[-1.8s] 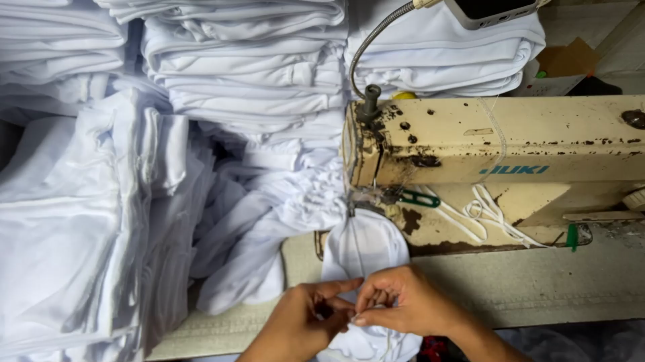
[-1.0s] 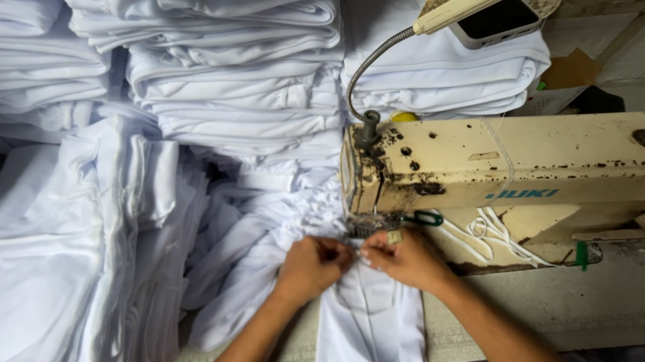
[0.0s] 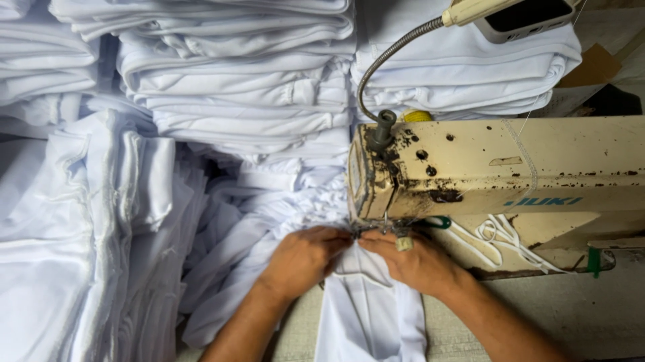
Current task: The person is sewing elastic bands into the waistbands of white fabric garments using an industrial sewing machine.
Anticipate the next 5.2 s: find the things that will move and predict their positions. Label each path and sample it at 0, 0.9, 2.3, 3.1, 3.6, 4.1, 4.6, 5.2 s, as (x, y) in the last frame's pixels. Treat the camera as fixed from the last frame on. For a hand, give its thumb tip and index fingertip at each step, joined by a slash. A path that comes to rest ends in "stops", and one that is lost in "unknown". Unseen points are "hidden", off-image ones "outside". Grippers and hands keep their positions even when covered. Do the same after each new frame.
white fabric garment: (371, 312) (384, 316) (326, 303) (323, 312) (323, 312) (323, 312) (338, 303) (280, 306)
bunch of gathered white garments: (257, 246) (257, 246) (257, 246) outside hidden hidden hidden hidden
white elastic band: (363, 276) hidden (352, 266) hidden hidden hidden hidden hidden
green thread snips: (431, 221) (431, 221) (393, 228) (438, 226) stops
left hand: (339, 257)/(351, 243) (390, 272)/(367, 230) (347, 255)/(358, 242) outside/(323, 345) unknown
right hand: (389, 248)/(361, 241) (618, 247)/(610, 235) (386, 237)/(407, 240) outside unknown

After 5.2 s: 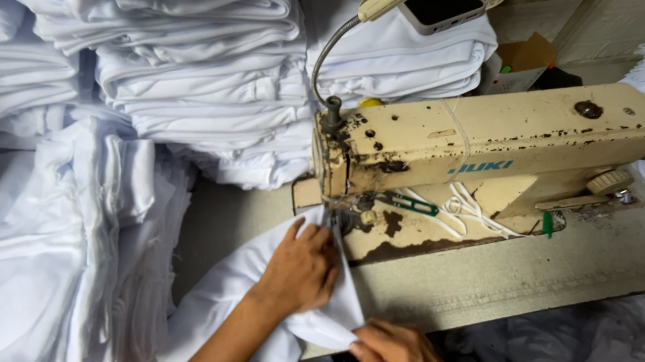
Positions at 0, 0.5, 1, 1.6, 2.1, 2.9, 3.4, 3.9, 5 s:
white fabric garment: (272, 292) (282, 298) (272, 278) (284, 271) (270, 295) (288, 282) (283, 279) (286, 261) (288, 274)
left hand: (339, 273)/(327, 264) outside/(360, 351) (327, 292)/(343, 269) (283, 244)/(295, 240) (340, 265)/(330, 253) (342, 323)/(330, 314) (319, 265)/(333, 246) (296, 282)/(292, 265) (332, 304)/(332, 286)
right hand: (354, 344)/(357, 344) (361, 338)/(349, 315) (351, 344)/(345, 338) (336, 255)/(327, 252) (330, 355)/(346, 347) (356, 350)/(353, 350) (347, 302)/(340, 299) (334, 273)/(318, 254) (351, 356)/(349, 354)

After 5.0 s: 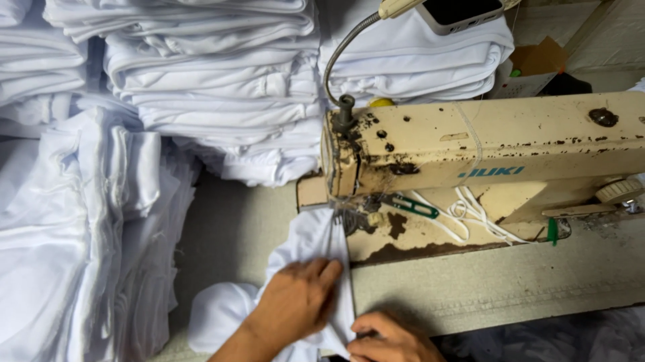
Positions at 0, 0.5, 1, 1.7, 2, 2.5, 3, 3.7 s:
white fabric garment: (292, 271) (286, 268) (288, 276) (287, 270) (282, 256) (288, 262) (283, 252) (281, 218)
left hand: (338, 303)/(339, 286) (327, 264)/(339, 244) (341, 327)/(326, 310) (340, 289)/(349, 268) (310, 257)/(326, 252) (339, 299)/(332, 292) (327, 280)/(345, 265) (293, 278)/(302, 276)
right hand: (356, 356)/(354, 355) (349, 300)/(347, 297) (363, 316)/(342, 287) (360, 342)/(357, 338) (343, 282)/(342, 281) (353, 352)/(350, 343) (355, 311)/(346, 305) outside/(311, 335)

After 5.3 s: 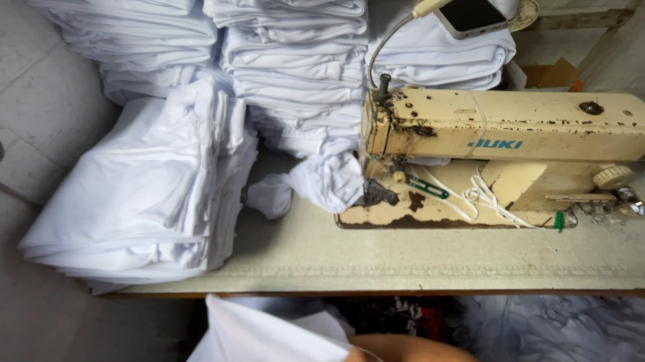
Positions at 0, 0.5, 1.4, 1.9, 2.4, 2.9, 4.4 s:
white fabric garment: hidden (292, 337) (357, 294) (385, 266) (382, 243) (391, 228) (373, 233)
white elastic band: hidden hidden hidden hidden (470, 186) (461, 207) (364, 263)

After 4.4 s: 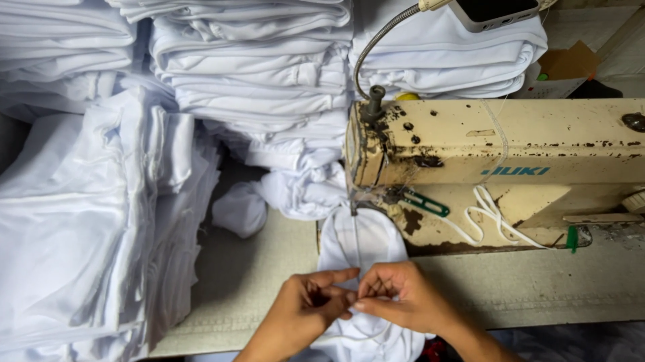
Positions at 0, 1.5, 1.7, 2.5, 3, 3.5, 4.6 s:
white fabric garment: (363, 266) (369, 284) (369, 283) (383, 286) (382, 282) (333, 273) (337, 272)
white elastic band: (353, 308) (358, 273) (356, 262) hidden hidden (355, 231) hidden
left hand: (356, 305)/(362, 273) (339, 236)/(356, 227) (337, 230)/(351, 218) (382, 238)/(366, 204) (374, 239)/(369, 208) (348, 228)/(353, 220) (349, 327)/(341, 289)
right hand: (357, 305)/(361, 301) (385, 231)/(360, 226) (381, 223)/(360, 215) (578, 209)/(570, 202) (523, 213)/(521, 208) (404, 205)/(413, 207) (376, 268)/(373, 255)

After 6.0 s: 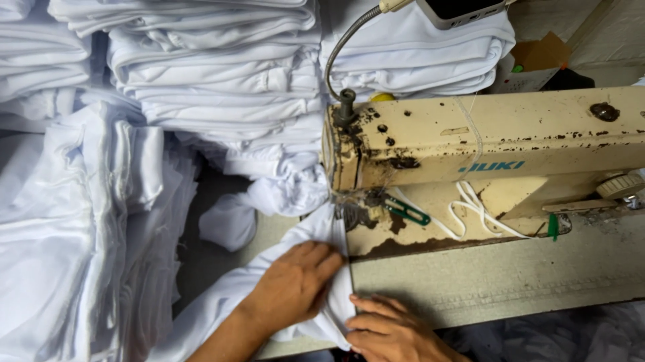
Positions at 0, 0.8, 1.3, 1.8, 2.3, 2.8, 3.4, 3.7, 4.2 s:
white fabric garment: (282, 287) (280, 269) (274, 286) (296, 298) (276, 282) (276, 270) (286, 293) (295, 293) (279, 280)
left hand: (332, 284)/(342, 267) (299, 244)/(303, 229) (352, 261)/(343, 252) outside/(362, 357) (336, 296)/(350, 274) (311, 241)/(323, 232) (344, 259)/(333, 250) (354, 355)/(364, 346) (340, 299)/(335, 288)
right hand: (355, 344)/(351, 340) (346, 244)/(332, 237) (344, 342)/(336, 321) (369, 326)/(365, 285) (355, 334)/(353, 330) (347, 254)/(335, 251) (345, 351)/(344, 347) (368, 322)/(369, 290) (354, 349)/(354, 343)

